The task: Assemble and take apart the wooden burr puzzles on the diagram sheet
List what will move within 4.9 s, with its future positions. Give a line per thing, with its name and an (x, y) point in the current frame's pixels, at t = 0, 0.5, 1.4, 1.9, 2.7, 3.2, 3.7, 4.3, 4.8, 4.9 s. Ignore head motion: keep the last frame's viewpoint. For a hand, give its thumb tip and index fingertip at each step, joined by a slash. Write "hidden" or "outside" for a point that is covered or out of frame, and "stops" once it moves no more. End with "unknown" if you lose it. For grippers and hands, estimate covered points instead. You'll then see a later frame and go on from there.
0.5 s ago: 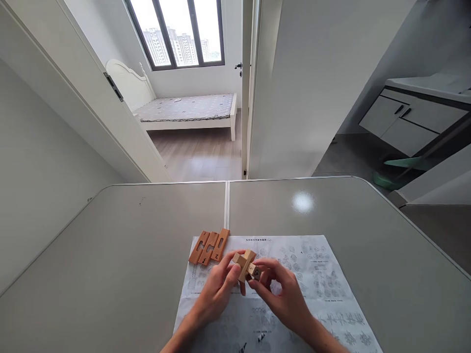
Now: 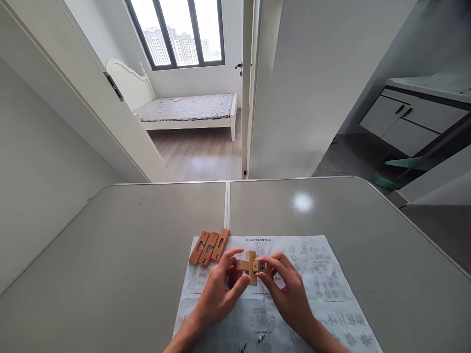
light wooden notched bar: (251, 268) (245, 267) (244, 273) (238, 270) (232, 252) (234, 255) (233, 256) (227, 252) (229, 246) (229, 246)
light wooden notched bar with marked end: (257, 267) (250, 264) (248, 273) (243, 269) (260, 252) (259, 252) (259, 252) (257, 254) (252, 265) (252, 269)
light wooden notched bar: (247, 266) (242, 265) (245, 274) (242, 272) (255, 253) (254, 253) (254, 253) (252, 255) (247, 266) (247, 268)
left hand: (249, 274)/(245, 253) (255, 287)/(245, 253) unknown
right hand: (259, 270)/(255, 263) (262, 272)/(257, 260) (249, 282)/(249, 285) (248, 284)/(250, 288) (258, 264)/(265, 276) (257, 263)/(260, 272) (257, 264)/(261, 273) (256, 266)/(260, 276) (250, 279)/(255, 286) (250, 282)/(257, 291)

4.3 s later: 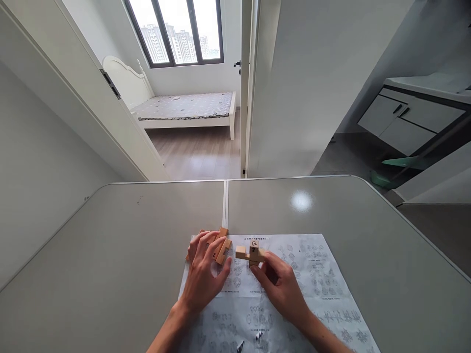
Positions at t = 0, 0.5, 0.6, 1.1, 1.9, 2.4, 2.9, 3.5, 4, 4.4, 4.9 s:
light wooden notched bar with marked end: (254, 253) (249, 264) (250, 268) (250, 269) (247, 266) (237, 251) (239, 258) (232, 259) stops
light wooden notched bar: (249, 254) (244, 265) (244, 267) (246, 269) (253, 274) (252, 266) (255, 263) (246, 265) (238, 269) stops
left hand: (225, 256)/(227, 240) (233, 264)/(237, 264) (233, 266)/(237, 266) (235, 267)/(237, 271) (247, 281)/(237, 283) (233, 259)/(228, 266) (238, 263)/(234, 268) (231, 267)/(231, 267) (197, 237)/(193, 245) (192, 233)/(190, 237) (194, 233)/(192, 237)
right hand: (253, 264)/(257, 275) (247, 277)/(253, 284) (247, 281)/(254, 289) (248, 281)/(252, 291) (247, 275)/(258, 278) (252, 273)/(264, 282) (253, 268)/(263, 279) (249, 276)/(253, 273) (248, 281)/(242, 275) (254, 276)/(247, 277) (255, 276)/(246, 277)

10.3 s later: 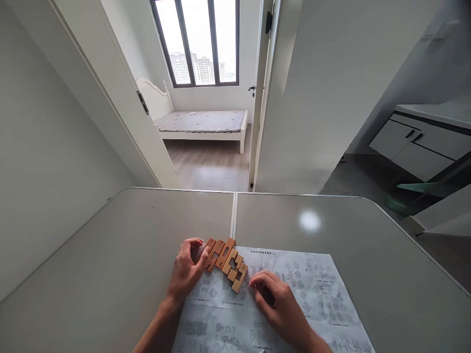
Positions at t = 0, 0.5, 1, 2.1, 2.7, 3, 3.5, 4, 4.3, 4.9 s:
reddish-brown flat piece with C-shaped slot: (208, 249) (211, 244) (211, 241) (195, 278) (212, 318) (211, 320) (210, 321) (209, 317) stops
reddish-brown flat piece with notched slot: (215, 255) (217, 250) (215, 249) (201, 287) (223, 334) (223, 334) (224, 335) (224, 335) (224, 335) (227, 338)
reddish-brown flat piece with closed slot: (225, 253) (225, 253) (220, 255) (208, 296) (237, 342) (237, 341) (252, 352) outside outside outside
left hand: (208, 246)/(203, 245) (223, 249)/(213, 235) (219, 252)/(210, 237) (207, 289)/(195, 282) (213, 318)/(211, 315) (208, 332)/(201, 338) (209, 333)/(201, 344) (207, 326)/(201, 324) (207, 335)/(204, 324) (221, 344)/(218, 349)
right hand: (256, 289)/(251, 292) (256, 288)/(252, 291) (257, 287)/(252, 291) (259, 288)/(253, 291) (253, 328)/(243, 325) outside/(237, 337) outside outside outside outside

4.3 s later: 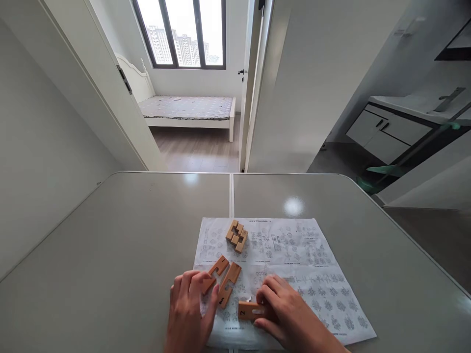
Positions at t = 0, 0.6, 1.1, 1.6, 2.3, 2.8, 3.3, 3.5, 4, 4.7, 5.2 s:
reddish-brown flat piece with notched slot: (229, 284) (231, 287) (248, 295) (258, 306) (259, 305) (262, 298) (263, 300) (265, 300) (268, 299) stops
reddish-brown flat piece with closed slot: (256, 311) (268, 309) (280, 293) (277, 295) (275, 289) (278, 285) (278, 286) (279, 285) (276, 286) (273, 287) (272, 290)
left hand: (214, 285)/(211, 278) (227, 291)/(225, 295) (246, 302)/(245, 320) (262, 317)/(259, 327) (264, 314)/(266, 322) (267, 301)/(269, 318) (271, 301)/(274, 318) (273, 304)/(276, 313) (274, 302)/(278, 309) stops
right hand: (263, 319)/(261, 310) (264, 310)/(270, 323) (284, 288)/(273, 299) (285, 295)/(269, 291) (284, 308)/(275, 278) (285, 308)/(279, 273) (288, 307)/(280, 275) (288, 307)/(282, 275) (287, 309)/(280, 277) (285, 311)/(277, 279) (283, 314)/(272, 283)

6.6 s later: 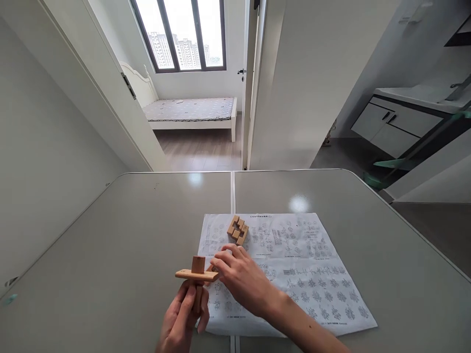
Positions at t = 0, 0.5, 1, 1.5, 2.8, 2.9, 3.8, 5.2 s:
reddish-brown flat piece with C-shaped slot: (213, 268) (219, 270) (244, 257) (237, 259) (220, 280) (219, 280) (221, 294) (308, 213)
reddish-brown flat piece with notched slot: (197, 278) (192, 275) (197, 273) (206, 273) (218, 279) (221, 281) (229, 293) (309, 217)
reddish-brown flat piece with closed slot: (197, 276) (190, 272) (197, 268) (207, 268) (221, 273) (226, 280) (233, 294) (314, 217)
left hand: (198, 284)/(201, 287) (192, 277)/(197, 284) (196, 275)/(201, 282) (204, 276)/(207, 296) (214, 285)/(218, 310) (217, 286)/(225, 305) (227, 321)/(228, 336) (225, 211)/(222, 224)
right hand: (222, 272)/(211, 270) (222, 273)/(224, 275) (240, 257)/(243, 263) (237, 263)/(236, 265) (238, 271)/(231, 267) (237, 271)/(232, 270) (243, 285)/(246, 300) (318, 210)/(317, 217)

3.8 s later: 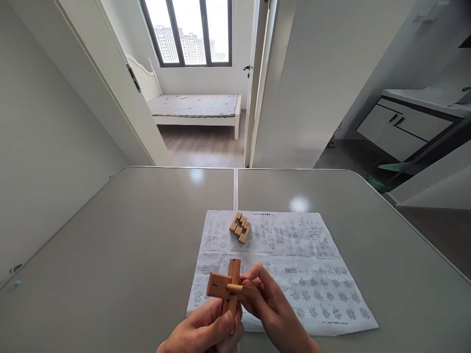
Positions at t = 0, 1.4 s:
reddish-brown flat piece with C-shaped slot: (224, 287) (312, 214)
reddish-brown flat piece with notched slot: (232, 287) (313, 216)
reddish-brown flat piece with closed slot: (235, 288) (317, 216)
left hand: (230, 314)/(230, 330) (228, 207)/(224, 220)
right hand: (246, 279)/(249, 295) (322, 209)/(320, 217)

